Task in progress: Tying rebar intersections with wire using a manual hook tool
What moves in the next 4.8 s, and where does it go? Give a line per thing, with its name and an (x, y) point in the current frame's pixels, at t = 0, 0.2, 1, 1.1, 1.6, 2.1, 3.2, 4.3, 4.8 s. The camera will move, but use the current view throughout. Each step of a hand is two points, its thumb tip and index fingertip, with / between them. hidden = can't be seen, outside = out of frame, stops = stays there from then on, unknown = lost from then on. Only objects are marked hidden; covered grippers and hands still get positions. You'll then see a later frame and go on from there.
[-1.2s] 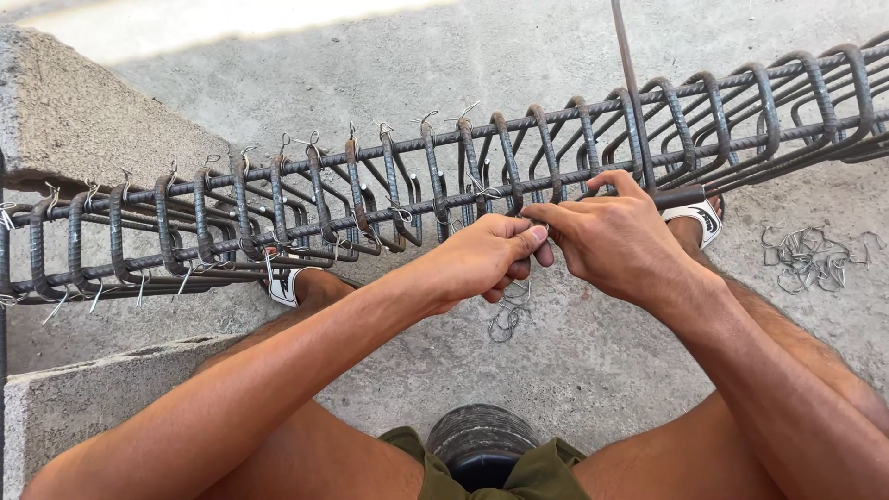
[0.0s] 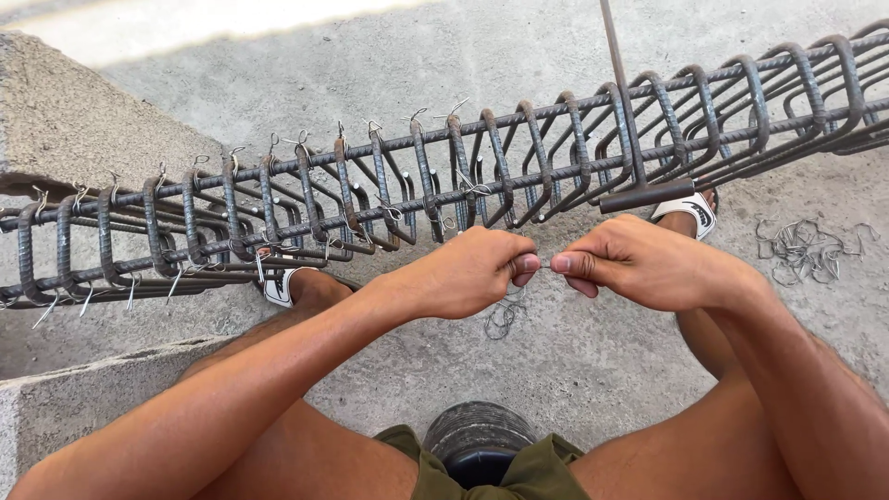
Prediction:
short piece of tie wire: (545, 267) (548, 261) (534, 222) (535, 224) (544, 207) (567, 205) (521, 228) (523, 277) (534, 205)
left hand: (526, 269)/(511, 289) (533, 260)/(516, 291) (507, 222)/(503, 261) (506, 222)/(500, 263) (514, 204)/(505, 243) (544, 198)/(524, 243) (493, 224)/(475, 258) (501, 269)/(476, 299) (516, 206)/(509, 239)
right hand: (556, 265)/(607, 294) (557, 255)/(605, 289) (559, 196)/(550, 266) (558, 197)/(558, 270) (570, 179)/(594, 251) (590, 180)/(634, 244) (539, 198)/(581, 258) (530, 274)/(550, 307) (562, 191)/(553, 191)

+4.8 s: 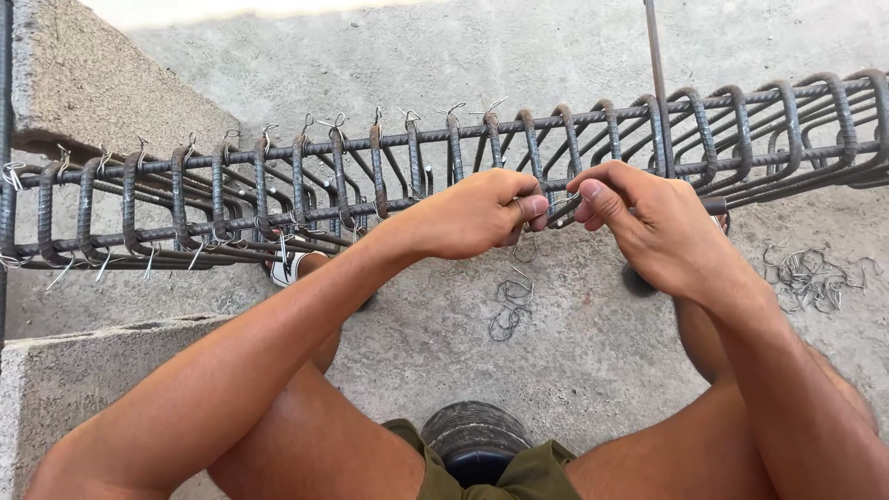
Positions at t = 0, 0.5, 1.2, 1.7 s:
short piece of tie wire: (560, 203) (568, 207) (569, 182) (543, 161)
left hand: (542, 202)/(531, 235) (552, 206)/(538, 228) (554, 200)/(540, 209) (551, 179)/(541, 184)
right hand: (590, 191)/(578, 191) (585, 209)/(579, 155) (572, 225)/(561, 214) (557, 235)/(551, 219)

